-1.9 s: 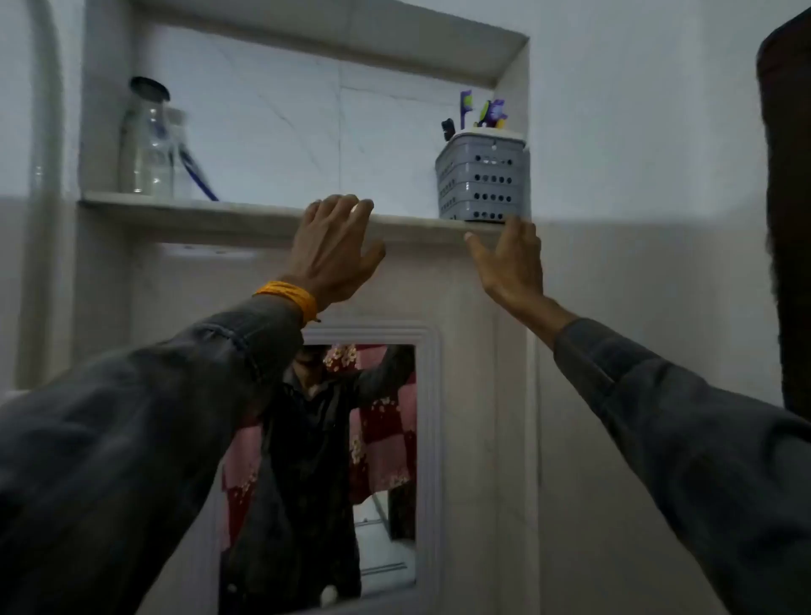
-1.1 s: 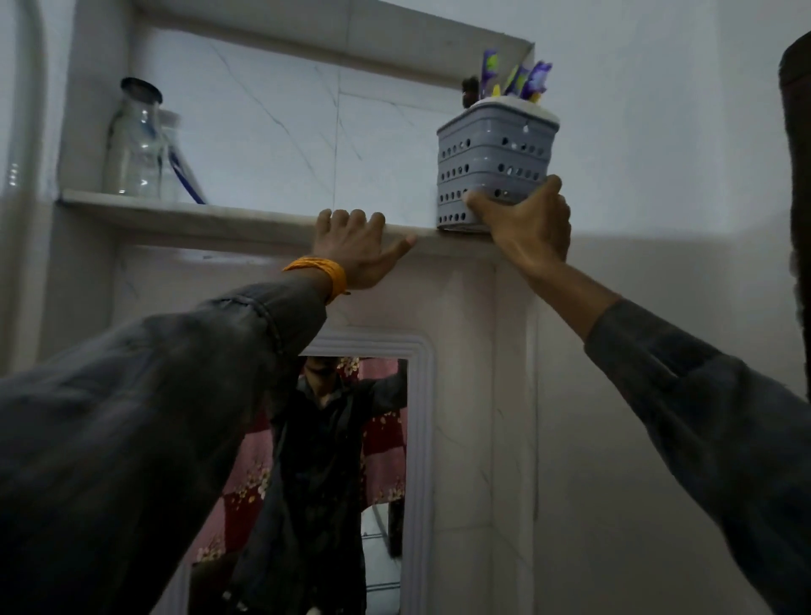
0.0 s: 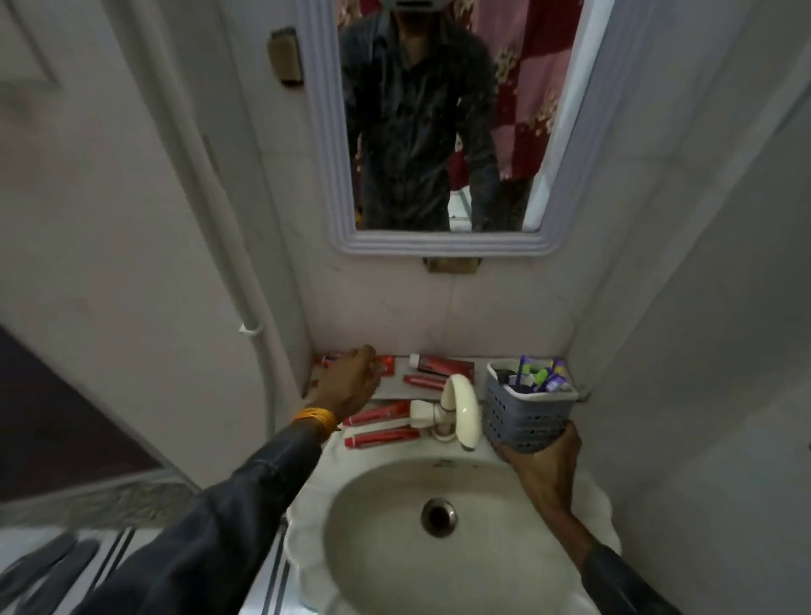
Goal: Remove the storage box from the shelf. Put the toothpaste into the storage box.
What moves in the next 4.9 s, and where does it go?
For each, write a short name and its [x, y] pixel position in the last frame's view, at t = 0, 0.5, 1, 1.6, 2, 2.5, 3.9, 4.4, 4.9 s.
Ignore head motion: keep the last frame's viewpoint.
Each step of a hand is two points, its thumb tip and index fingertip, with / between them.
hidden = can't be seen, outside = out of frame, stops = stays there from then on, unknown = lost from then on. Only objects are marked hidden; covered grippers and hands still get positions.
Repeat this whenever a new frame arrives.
small red toothpaste tube: [378, 413] [394, 406] [408, 326] [493, 384] hidden hidden hidden hidden hidden
red toothpaste tube with white cap: [442, 365] [442, 365] [442, 365] [442, 365] [442, 365] [450, 361] [492, 377] hidden hidden
wide printed red toothpaste tube: [367, 364] [367, 364] [367, 364] [367, 364] [367, 364] [367, 364] [367, 364] [361, 357] [372, 337]
left hand: [380, 371]/[374, 357] [382, 410]/[380, 403] [418, 334]/[409, 322] [488, 381]/[489, 378] [434, 351]/[436, 345] [423, 364]/[421, 355] [492, 371]/[496, 351] [349, 363]/[343, 358] [359, 344]/[352, 340]

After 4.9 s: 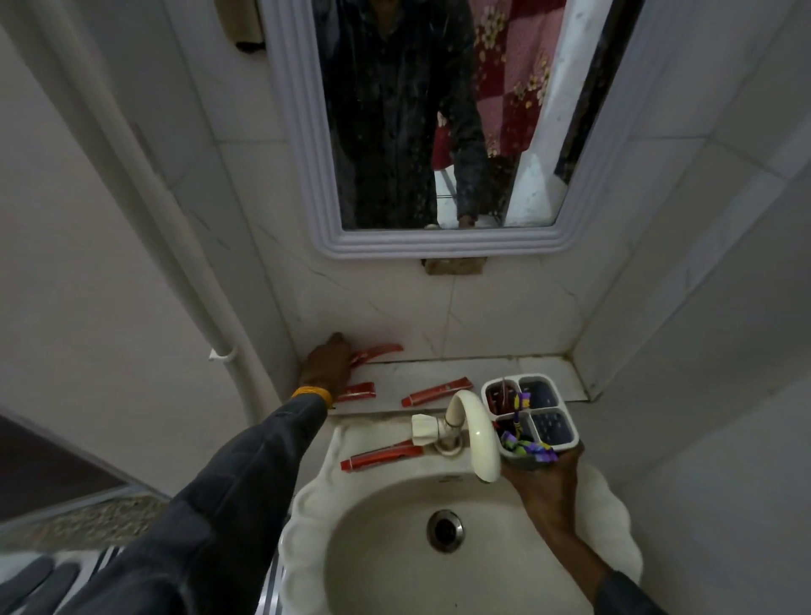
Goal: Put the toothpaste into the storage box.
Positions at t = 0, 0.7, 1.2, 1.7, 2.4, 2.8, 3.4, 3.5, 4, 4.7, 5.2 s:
grey perforated storage box: [528, 421] [527, 423] [559, 425] [537, 423] [529, 422] [529, 421] [527, 420] [528, 422] [534, 440] [526, 422] [530, 421]
wide printed red toothpaste tube: [367, 355] [558, 383] [565, 400] stops
slim red toothpaste tube: [352, 392] [352, 392] [384, 387] [470, 347] hidden hidden hidden hidden hidden hidden hidden
slim red toothpaste tube: [381, 455] [381, 455] [381, 455] [381, 455] [381, 455] [408, 461] [446, 395] [502, 393] [593, 457] hidden hidden
slim red toothpaste tube: [437, 392] [437, 392] [437, 392] [437, 392] [437, 392] [437, 392] [437, 392] [437, 392] [437, 392] [454, 386] [509, 342]
left hand: [351, 354]/[343, 349] [525, 373]/[529, 365] [386, 381]/[369, 364] [461, 355]/[452, 340] [517, 370]/[513, 360] [393, 465]/[392, 436] [439, 378]/[428, 359] [485, 369]/[470, 350] [553, 424]/[552, 403] [435, 396]/[430, 383] [506, 353]/[494, 330]
right hand: [489, 465]/[542, 421] [489, 462]/[543, 421] [513, 468]/[576, 429] [497, 470]/[556, 428] [491, 465]/[545, 423] [491, 469]/[546, 427] [487, 465]/[540, 425] [487, 461]/[539, 423] [488, 460]/[543, 423] [491, 464]/[544, 427] [492, 466]/[544, 429]

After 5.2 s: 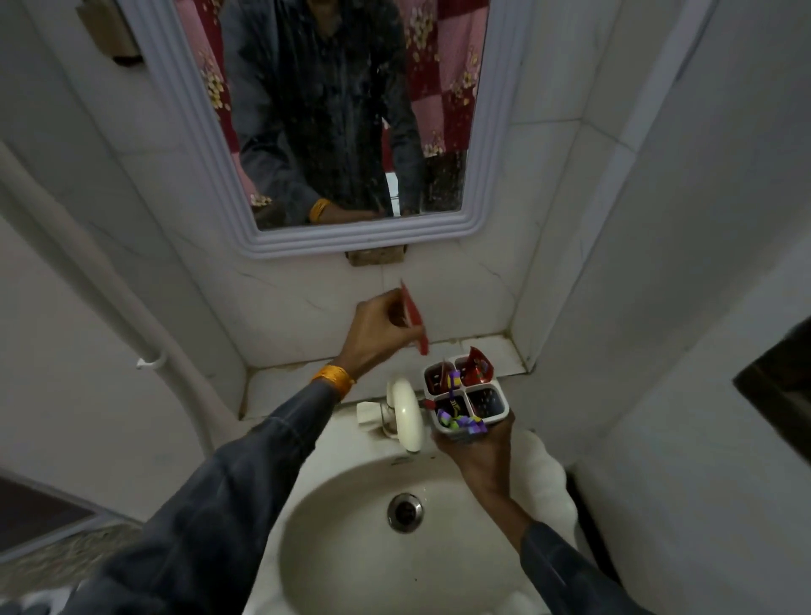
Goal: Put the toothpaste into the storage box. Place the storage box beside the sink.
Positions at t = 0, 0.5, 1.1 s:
grey perforated storage box: [465, 396] [469, 415] [485, 365]
slim red toothpaste tube: [414, 318] [491, 406] hidden
left hand: [425, 332]/[415, 312] [490, 390]/[487, 375] [428, 309]/[416, 281]
right hand: [432, 441]/[480, 402] [428, 432]/[483, 398] [454, 403]/[509, 373]

